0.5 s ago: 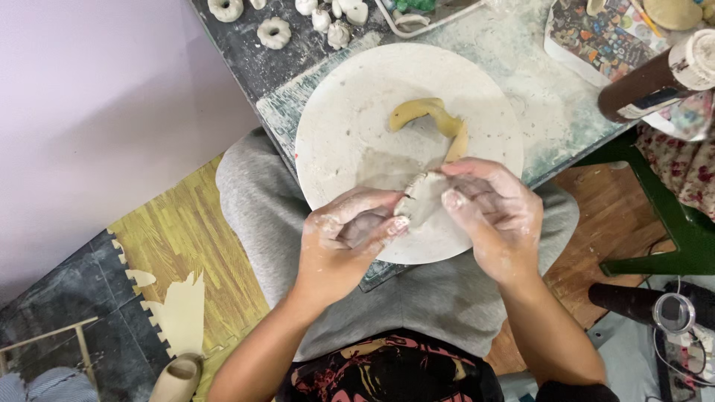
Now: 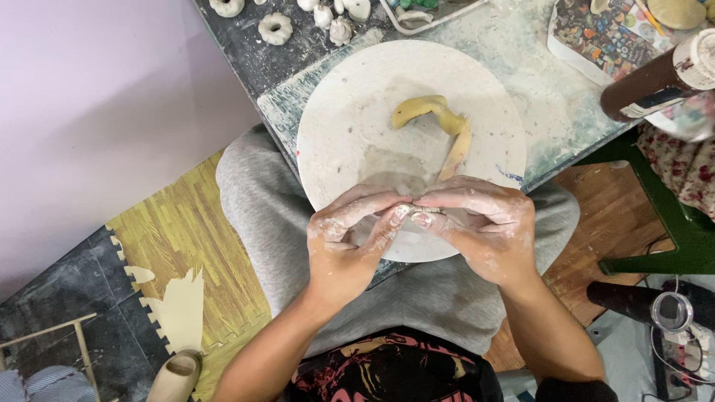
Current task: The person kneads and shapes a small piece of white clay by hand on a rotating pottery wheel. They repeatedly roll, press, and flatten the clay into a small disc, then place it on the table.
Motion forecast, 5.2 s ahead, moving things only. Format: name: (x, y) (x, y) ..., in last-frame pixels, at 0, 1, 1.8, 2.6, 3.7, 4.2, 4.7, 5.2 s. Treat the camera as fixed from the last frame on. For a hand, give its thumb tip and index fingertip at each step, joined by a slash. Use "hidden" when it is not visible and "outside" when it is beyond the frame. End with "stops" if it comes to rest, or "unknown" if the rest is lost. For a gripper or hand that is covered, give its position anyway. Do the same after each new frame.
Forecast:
small flat piece of white clay: (417, 205) (417, 199) (414, 181) (434, 197) (415, 206) (414, 208) (417, 198) (400, 182)
left hand: (399, 216)/(400, 197) (405, 211)/(411, 192) (403, 219)/(402, 202) (407, 223)/(405, 209) (413, 225)/(414, 208) (396, 200)/(396, 187) (401, 222)/(403, 199) (369, 190)/(385, 158)
right hand: (425, 221)/(425, 201) (431, 210)/(431, 193) (445, 192)/(448, 175) (440, 213)/(445, 181) (431, 208)/(427, 196) (430, 206)/(429, 190) (429, 201)/(430, 188) (433, 213)/(424, 164)

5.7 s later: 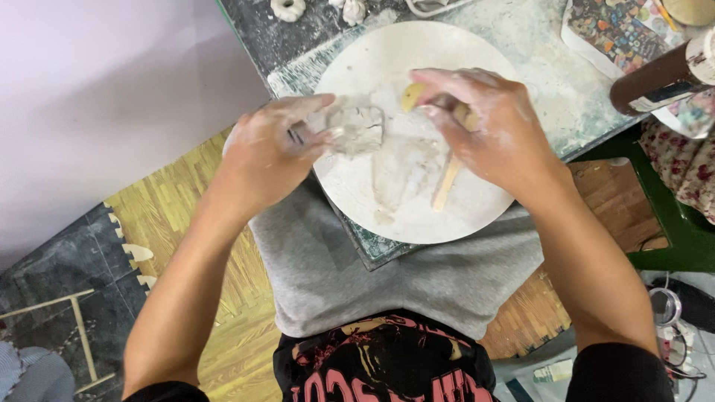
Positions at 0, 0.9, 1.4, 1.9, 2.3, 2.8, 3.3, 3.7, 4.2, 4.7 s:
left hand: (337, 131)/(338, 97) (334, 142)/(346, 107) outside outside outside outside outside outside outside outside
right hand: (427, 115)/(412, 80) (389, 154)/(377, 96) outside outside outside outside outside outside outside outside

